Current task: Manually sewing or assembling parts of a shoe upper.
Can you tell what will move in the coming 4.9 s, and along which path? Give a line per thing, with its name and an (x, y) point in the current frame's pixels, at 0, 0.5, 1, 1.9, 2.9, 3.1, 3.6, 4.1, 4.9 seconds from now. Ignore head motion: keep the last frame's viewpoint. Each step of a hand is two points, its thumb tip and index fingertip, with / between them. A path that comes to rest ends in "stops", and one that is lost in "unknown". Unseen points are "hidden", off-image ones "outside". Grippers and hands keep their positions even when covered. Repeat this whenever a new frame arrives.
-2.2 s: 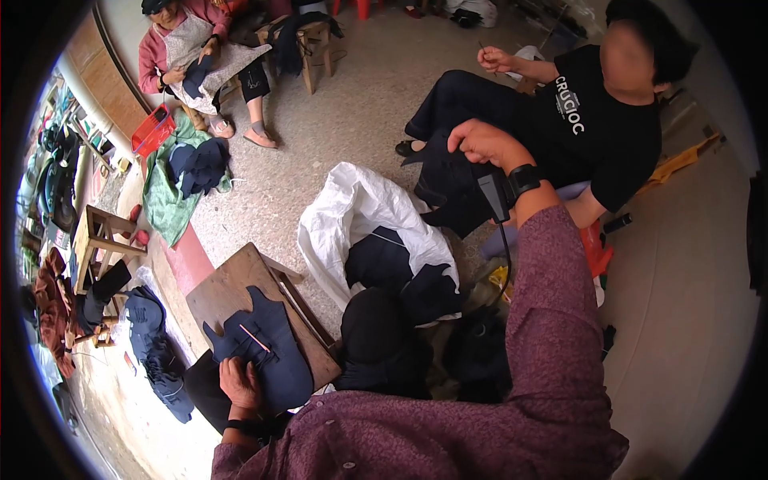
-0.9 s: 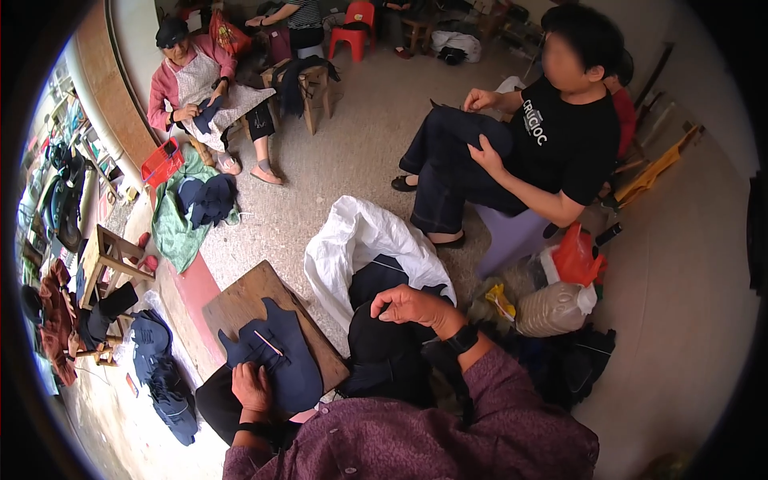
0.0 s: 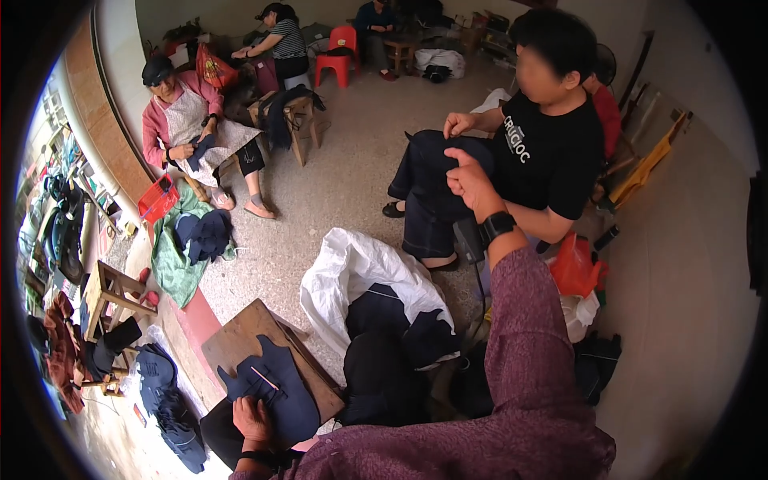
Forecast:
left hand: (260, 403)/(253, 403) (261, 410)/(253, 410) (261, 410)/(255, 410) (256, 417)/(251, 413) (254, 424)/(246, 424) (254, 422)/(247, 422) (253, 420)/(245, 422) (255, 419)/(247, 421) (249, 419)/(240, 418)
right hand: (444, 176)/(438, 153) (463, 145)/(457, 129) (360, 302)/(350, 294) (436, 174)/(436, 161) (434, 161)/(439, 146) (435, 162)/(439, 146) (416, 164)/(420, 144) (405, 165)/(408, 145) (442, 156)/(443, 141)

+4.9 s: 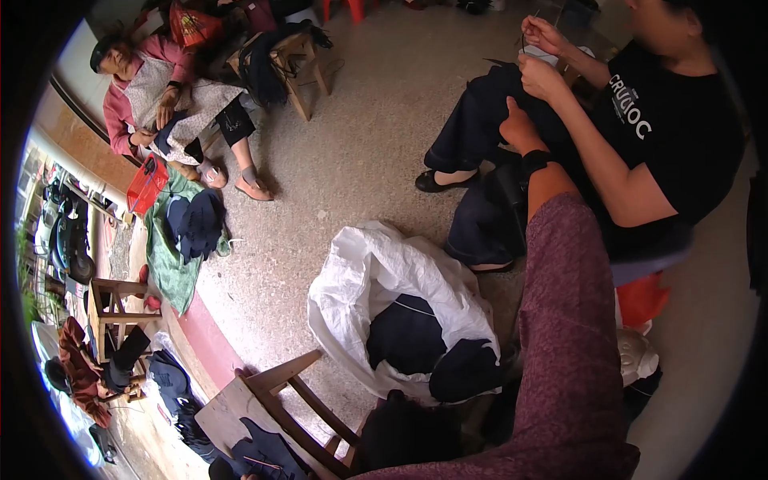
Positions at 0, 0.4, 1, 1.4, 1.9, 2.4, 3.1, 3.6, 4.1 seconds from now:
navy shoe upper with laces: (266, 457) (266, 457) (266, 457) (266, 457) (266, 457) (285, 466) stops
pink lacing needle: (262, 462) (262, 462) (262, 462) (262, 462) (252, 458) (246, 466) (247, 456) (264, 466) (277, 465)
left hand: (263, 467)/(254, 466) outside/(264, 479) (267, 469)/(264, 470) (276, 475)/(269, 472) (276, 476)/(268, 472) (281, 475)/(274, 464) stops
right hand: (510, 122)/(510, 97) (449, 154)/(445, 111) (313, 460)/(300, 456) (300, 447)/(283, 440) (283, 440)/(282, 438) (275, 447)/(272, 444) (275, 435)/(274, 433) (287, 440)/(287, 439) (303, 444)/(299, 440)

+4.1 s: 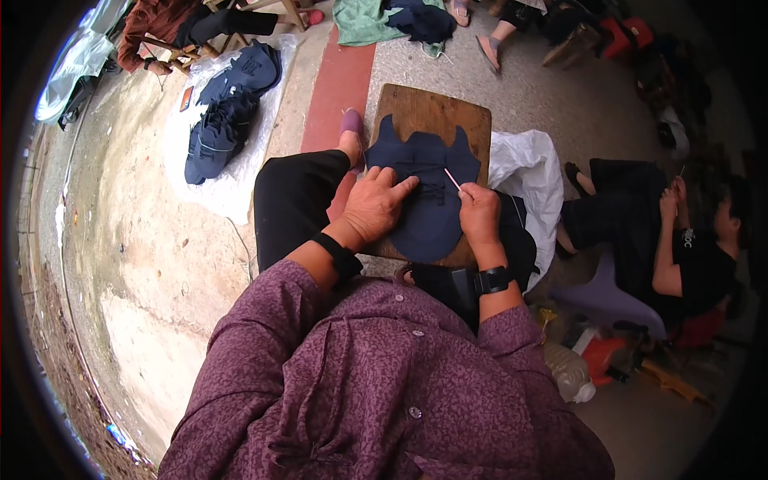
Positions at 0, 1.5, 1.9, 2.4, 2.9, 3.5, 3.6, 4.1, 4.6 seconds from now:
pink lacing needle: (454, 180) (443, 177) (442, 183) (423, 181) (431, 175) (439, 178) (438, 177) (445, 159) (444, 167)
left hand: (396, 198)/(415, 179) (415, 180)/(424, 172) (419, 181)/(417, 174) (402, 181)/(405, 183) (421, 177)/(419, 173) (427, 180)/(426, 177) (424, 177)/(424, 175) (427, 177)/(432, 168) (414, 174)/(428, 166)
right hand: (459, 192)/(460, 187) (456, 182)/(458, 181) (440, 193)/(446, 181) (441, 206)/(450, 178) (440, 193)/(453, 184) (425, 185)/(436, 179) (422, 185)/(434, 179) (416, 180)/(427, 174) (417, 185)/(428, 174)

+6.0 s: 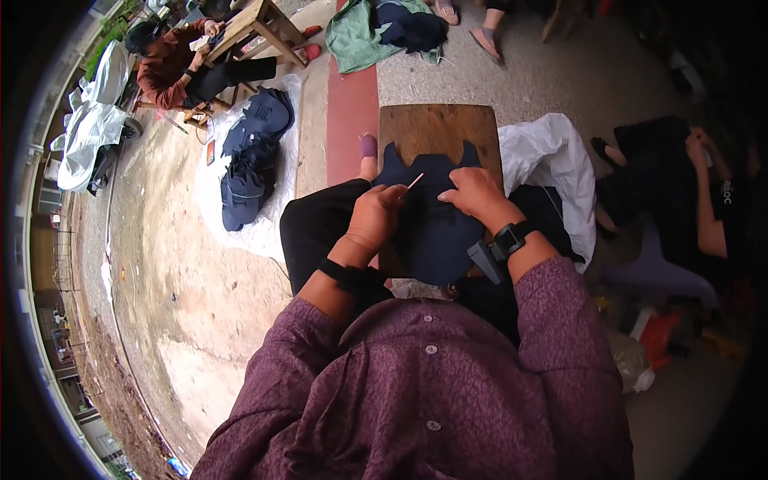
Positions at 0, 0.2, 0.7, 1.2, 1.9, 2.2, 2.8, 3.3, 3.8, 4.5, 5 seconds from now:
navy shoe upper with laces: (432, 214) (432, 215) (432, 214) (433, 213) (418, 213) (411, 207) (403, 212) (417, 219) (419, 224) (424, 224) (425, 218)
pink lacing needle: (414, 182) (405, 191) (406, 192) (412, 188) (402, 186) (399, 178) (402, 169) (424, 183) (422, 191) (422, 198) (460, 170)
left hand: (398, 200)/(405, 192) (387, 206)/(395, 200) (387, 203)/(392, 202) (394, 193)/(398, 194) (385, 197)/(386, 198) (379, 187)/(383, 186) (390, 167)/(394, 168) (403, 192)/(401, 189) (407, 198)/(403, 191) (408, 209)/(397, 187) (397, 202)/(395, 186)
right hand: (441, 195)/(461, 188) (442, 198)/(463, 191) (442, 199)/(463, 191) (442, 199)/(459, 187) (427, 198)/(430, 182) (413, 185)/(423, 174) (416, 184)/(416, 172) (423, 188)/(434, 178) (427, 190)/(432, 186) (445, 198)/(441, 198) (471, 191)/(474, 193)

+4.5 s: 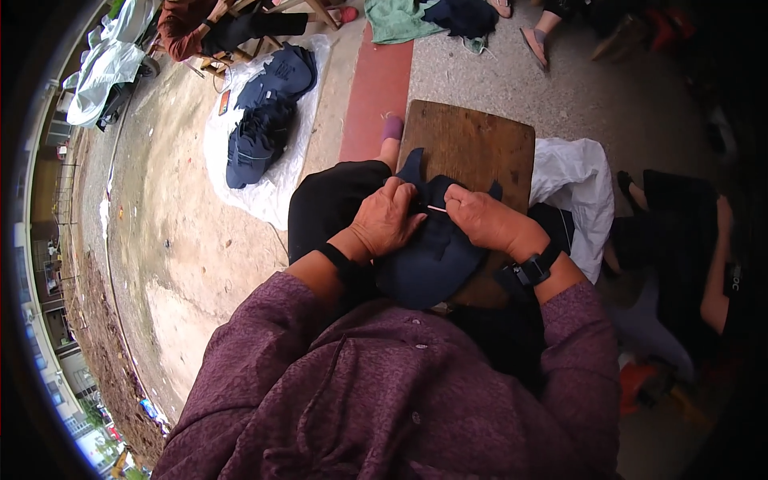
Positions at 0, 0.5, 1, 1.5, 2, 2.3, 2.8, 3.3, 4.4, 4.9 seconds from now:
pink lacing needle: (438, 209) (486, 190) (465, 181) (469, 192) stops
left hand: (420, 217)/(414, 192) (410, 207)/(412, 191) (416, 210)/(413, 205) (413, 204)/(409, 201) (415, 210)/(426, 206) (418, 207)/(417, 201) (411, 212)/(411, 207) (409, 218)/(411, 211) (396, 224)/(398, 221) (406, 229)/(411, 227)
right hand: (462, 215)/(458, 213) (492, 215)/(494, 219) (469, 204)/(470, 212) (470, 210)/(469, 218) stops

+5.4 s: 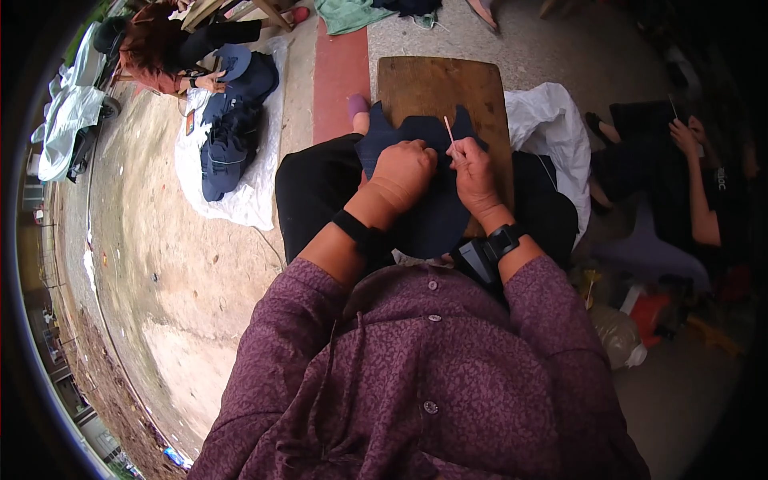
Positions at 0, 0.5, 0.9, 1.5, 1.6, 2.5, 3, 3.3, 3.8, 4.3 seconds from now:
left hand: (430, 170)/(426, 164) (421, 153)/(417, 146) (379, 168)/(378, 165) (396, 177)/(398, 172) (404, 180)/(410, 175) (399, 181)/(403, 177) (422, 183)/(417, 177) (426, 181)/(422, 175) (419, 164)/(416, 161) (409, 176)/(410, 166)

